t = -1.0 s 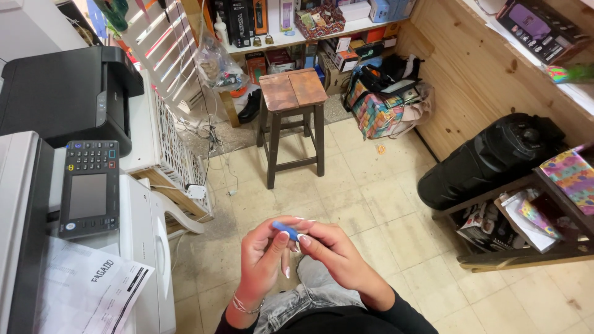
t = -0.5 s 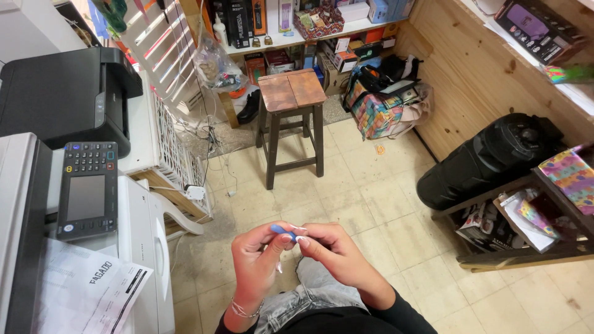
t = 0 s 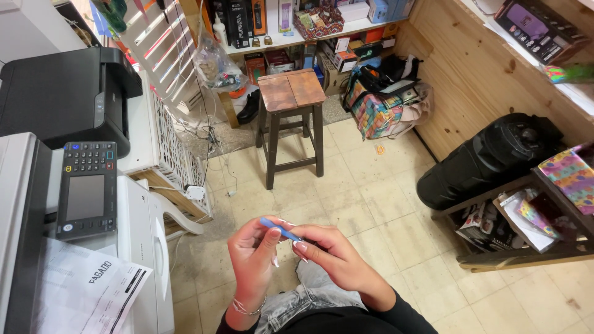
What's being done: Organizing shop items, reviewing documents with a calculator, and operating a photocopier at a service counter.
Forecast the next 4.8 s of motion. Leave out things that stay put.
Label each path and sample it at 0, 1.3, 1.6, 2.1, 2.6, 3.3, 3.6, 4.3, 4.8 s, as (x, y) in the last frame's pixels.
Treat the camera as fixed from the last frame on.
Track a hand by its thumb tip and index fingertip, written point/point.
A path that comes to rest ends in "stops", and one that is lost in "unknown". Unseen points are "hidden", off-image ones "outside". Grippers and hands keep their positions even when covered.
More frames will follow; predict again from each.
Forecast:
blue and black pen: (287, 234) (293, 234) (293, 235) (295, 232) (295, 236) (287, 243) (283, 247) (273, 242) (263, 250)
left hand: (277, 226)/(283, 225) (291, 231)/(297, 224) (284, 231)/(290, 229) (286, 224)/(295, 222) (292, 231)/(298, 235) (277, 242)/(290, 236) (272, 249)/(291, 248) (266, 243)/(282, 247) (259, 253)/(275, 265)
right hand: (297, 245)/(281, 238) (303, 241)/(293, 247) (298, 241)/(283, 229) (298, 236)/(296, 246) (298, 246)/(283, 238) (291, 246)/(285, 240) (289, 248)/(290, 254) (284, 249)/(272, 252) (280, 261)/(284, 272)

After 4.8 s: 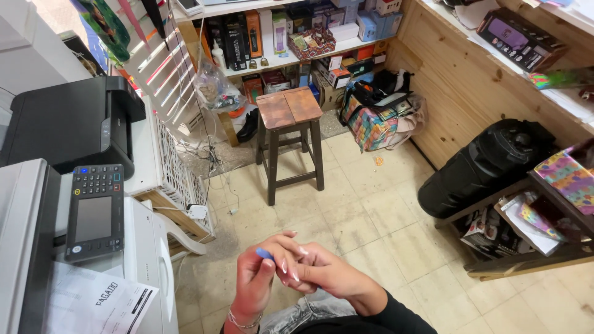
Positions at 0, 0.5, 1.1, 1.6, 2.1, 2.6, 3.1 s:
blue and black pen: (271, 258) (281, 254) (278, 260) (279, 257) (280, 257) (294, 249) (299, 257)
left hand: (268, 259)/(284, 272) (276, 251)/(290, 259) (276, 261)/(290, 278) (276, 258)/(292, 262) (264, 254)/(279, 255) (284, 241)/(296, 242) (300, 256)/(312, 266)
right hand: (288, 269)/(292, 279) (293, 257)/(303, 271) (298, 268)/(294, 284) (295, 261)/(298, 282) (290, 261)/(289, 263) (302, 253)/(288, 243) (311, 263)/(308, 281)

